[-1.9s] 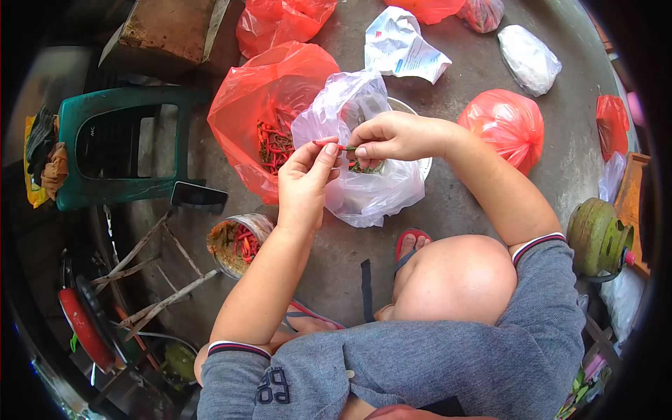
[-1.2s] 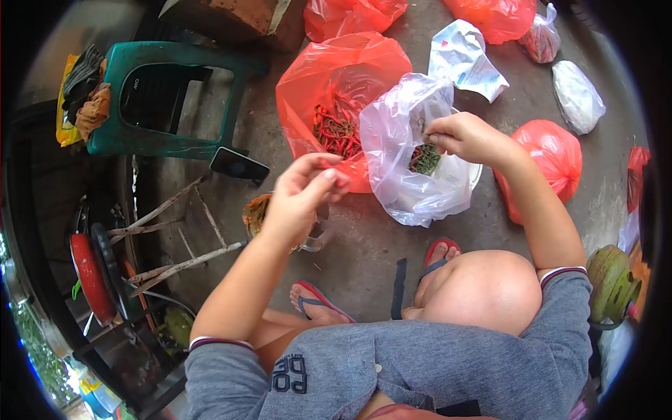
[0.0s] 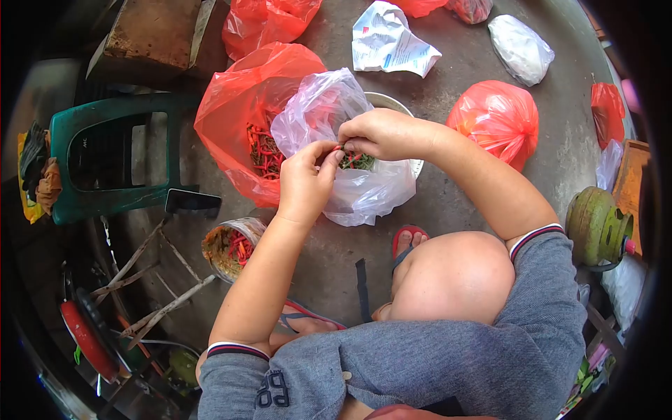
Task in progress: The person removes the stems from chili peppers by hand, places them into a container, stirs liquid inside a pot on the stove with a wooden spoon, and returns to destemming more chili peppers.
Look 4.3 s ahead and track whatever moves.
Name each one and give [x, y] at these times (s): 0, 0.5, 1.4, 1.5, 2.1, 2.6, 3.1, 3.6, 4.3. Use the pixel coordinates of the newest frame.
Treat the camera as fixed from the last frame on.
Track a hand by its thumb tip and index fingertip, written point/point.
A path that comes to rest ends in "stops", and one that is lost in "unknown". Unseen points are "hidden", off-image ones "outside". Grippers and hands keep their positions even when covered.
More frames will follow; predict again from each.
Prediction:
red chili pepper: [336, 149] [319, 164] hidden hidden hidden hidden hidden hidden hidden
red chili pepper: hidden hidden hidden hidden [340, 146] [342, 137] [333, 139] [281, 170] hidden
left hand: [339, 152]/[336, 147] [318, 156]/[329, 159] [237, 215]/[239, 198] [278, 202]/[284, 185] [330, 140]/[330, 138] [325, 129]/[331, 125] [334, 141]/[334, 136] [273, 167]/[276, 164] [333, 175]/[339, 159]
right hand: [351, 150]/[347, 145] [352, 135]/[344, 133] [361, 152]/[355, 145] [359, 148]/[349, 140] [345, 143]/[324, 122] [357, 126]/[356, 117] [345, 136]/[345, 127] [337, 130]/[340, 130] [357, 165]/[345, 161]

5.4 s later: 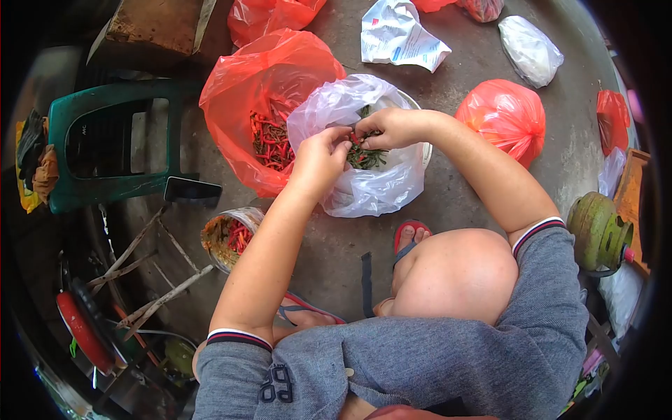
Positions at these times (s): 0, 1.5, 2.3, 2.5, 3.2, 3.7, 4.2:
red chili pepper: hidden hidden [350, 148] [341, 152] [250, 248] hidden hidden
left hand: [347, 145]/[347, 131] [342, 180]/[345, 165] [350, 148]/[348, 147] [335, 152]/[334, 152] [250, 242]/[247, 232] [351, 146]/[346, 132] [233, 242]/[233, 231]
right hand: [368, 149]/[360, 142] [374, 138]/[366, 130] [363, 151]/[361, 141] [371, 128]/[365, 120] [353, 150]/[351, 143] [351, 141]/[349, 134] [363, 152]/[356, 143]

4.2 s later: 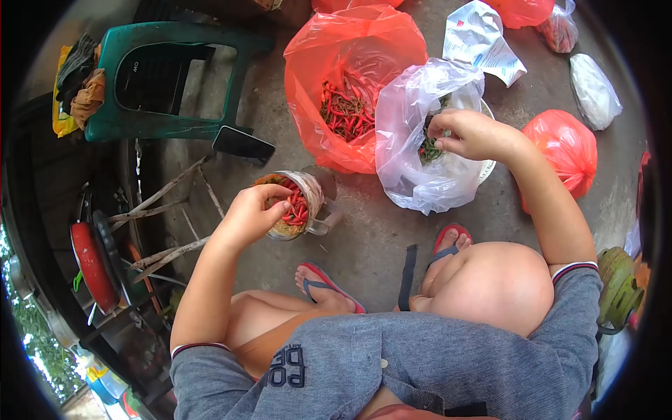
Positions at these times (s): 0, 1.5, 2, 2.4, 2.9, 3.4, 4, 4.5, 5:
translucent white plastic bag: [428, 142] [428, 142] [428, 142] [428, 142] [430, 141] [445, 152] [435, 146] stops
red chili pepper: hidden [429, 141] [371, 150] hidden hidden hidden hidden hidden hidden
red chili pepper: hidden hidden hidden hidden hidden hidden [440, 136] [417, 144] hidden
left hand: [287, 203]/[289, 192] [421, 155]/[421, 139] [366, 157]/[367, 150] [316, 194]/[318, 178] [389, 137]/[395, 107] [416, 151]/[432, 113] [419, 139]/[437, 114] [415, 142]/[415, 133] [288, 222]/[287, 216]
right hand: [440, 145]/[434, 135] [442, 138]/[442, 131] [434, 138]/[427, 132] [425, 130]/[422, 128] [437, 134]/[422, 125] [424, 120]/[410, 106] [443, 133]/[441, 138] [445, 120]/[437, 115] [436, 153]/[431, 146]

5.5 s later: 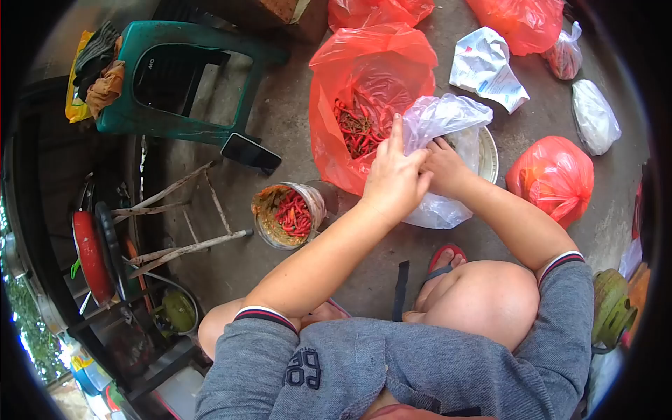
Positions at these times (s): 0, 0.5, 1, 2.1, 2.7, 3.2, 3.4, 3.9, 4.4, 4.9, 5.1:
translucent white plastic bag: [441, 157] [455, 167] [461, 164] [348, 252] [431, 184] [346, 102] [383, 102] [352, 95] stops
open red plastic bag of chilies: [368, 105] [368, 105] [368, 105] [368, 105] [368, 105] [375, 112] [382, 120] [369, 127] [374, 135] [361, 138] [346, 137]
left hand: [424, 174]/[425, 152] [413, 173]/[430, 135] [412, 175]/[423, 132] [336, 291]/[356, 259] [375, 148]/[370, 107] [322, 137]/[304, 89] [331, 159]/[329, 119] [378, 201]/[372, 181] [352, 170]/[333, 158] [324, 161]/[299, 148] [314, 152]/[291, 140]
right hand: [423, 175]/[415, 163] [477, 149]/[459, 139] [478, 146]/[468, 127] [410, 258]/[399, 238] [430, 170]/[413, 148] [363, 82]/[359, 79] [389, 83]/[376, 69] [354, 160]/[348, 153] [360, 114]/[355, 107] [354, 136]/[351, 126] [359, 151]/[360, 147]

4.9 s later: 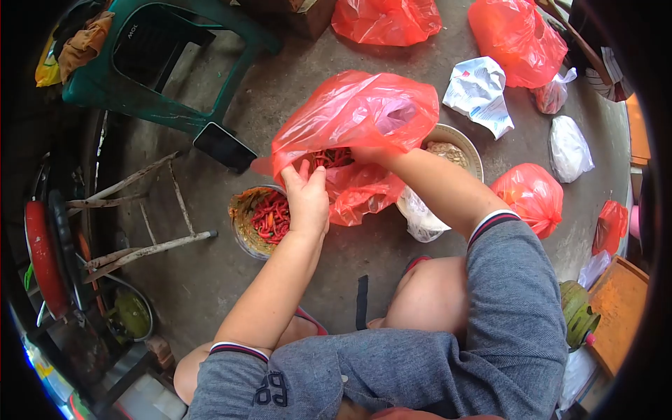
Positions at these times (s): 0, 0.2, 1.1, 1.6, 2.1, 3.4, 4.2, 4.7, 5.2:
red chili pepper: hidden hidden [325, 135] [330, 139] [319, 140] [265, 220] hidden hidden hidden
left hand: [324, 167]/[293, 149] [316, 156]/[286, 139] [332, 134]/[332, 130] [322, 129]/[326, 129] [310, 129]/[315, 129] [269, 231]/[266, 222] [337, 161]/[333, 151] [336, 152]/[334, 143] [339, 162]/[337, 150]
right hand: [343, 141]/[341, 131] [352, 159]/[350, 154] [348, 152]/[345, 145] [346, 149]/[337, 141] [360, 147]/[345, 139] [362, 154]/[359, 151] [350, 157]/[343, 153] [358, 160]/[343, 147] [356, 160]/[357, 165]

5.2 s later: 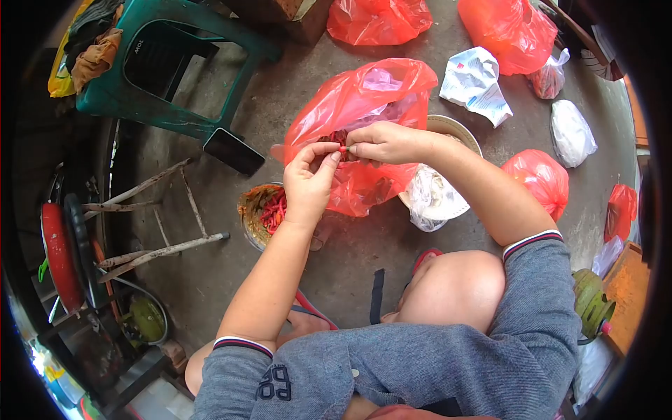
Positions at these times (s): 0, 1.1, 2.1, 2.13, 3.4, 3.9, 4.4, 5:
open red plastic bag of chilies: [360, 134] [360, 134] [370, 148] [371, 148] [365, 152] stops
long red chili pepper: hidden hidden hidden hidden [299, 139] [284, 136] [310, 178] [308, 168]
left hand: [337, 153]/[334, 143] [285, 192]/[288, 186] [356, 246]/[346, 236] [353, 249]/[345, 239] [308, 137]/[281, 117] [284, 133]/[281, 126] [315, 173]/[316, 160] [329, 163]/[327, 152]
right hand: [351, 151]/[354, 157] [342, 131]/[337, 128] [361, 152]/[356, 146] [359, 149]/[353, 142] [344, 143]/[340, 141] [339, 143]/[338, 153] [375, 163]/[372, 161] [356, 158]/[351, 161]

